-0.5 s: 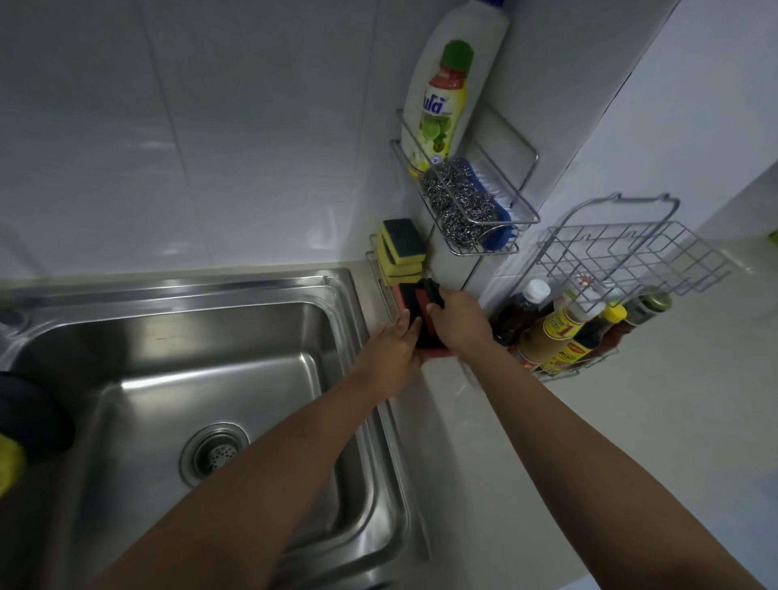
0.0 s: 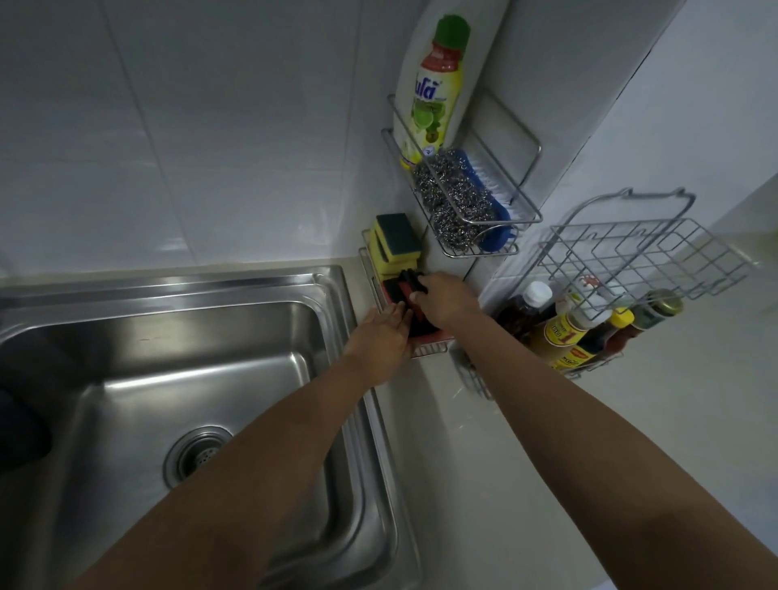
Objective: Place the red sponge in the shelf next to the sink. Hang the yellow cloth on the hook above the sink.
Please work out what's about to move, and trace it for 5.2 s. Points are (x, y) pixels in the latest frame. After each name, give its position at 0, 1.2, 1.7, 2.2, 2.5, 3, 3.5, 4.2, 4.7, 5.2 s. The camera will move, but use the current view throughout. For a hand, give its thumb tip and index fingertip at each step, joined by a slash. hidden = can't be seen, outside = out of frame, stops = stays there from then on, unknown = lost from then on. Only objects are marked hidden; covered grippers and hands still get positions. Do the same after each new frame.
yellow cloth with black trim: (15, 432) (15, 432) (15, 432) (15, 432) (34, 426) (44, 437) (30, 370) (131, 326) (133, 313) (166, 204)
left hand: (414, 338)/(409, 304) (410, 350)/(406, 315) (301, 379)/(301, 336) outside outside outside outside outside outside outside
right hand: (414, 291)/(421, 284) (433, 337)/(430, 302) (368, 371)/(384, 330) (101, 437)/(127, 388) outside outside outside outside outside outside

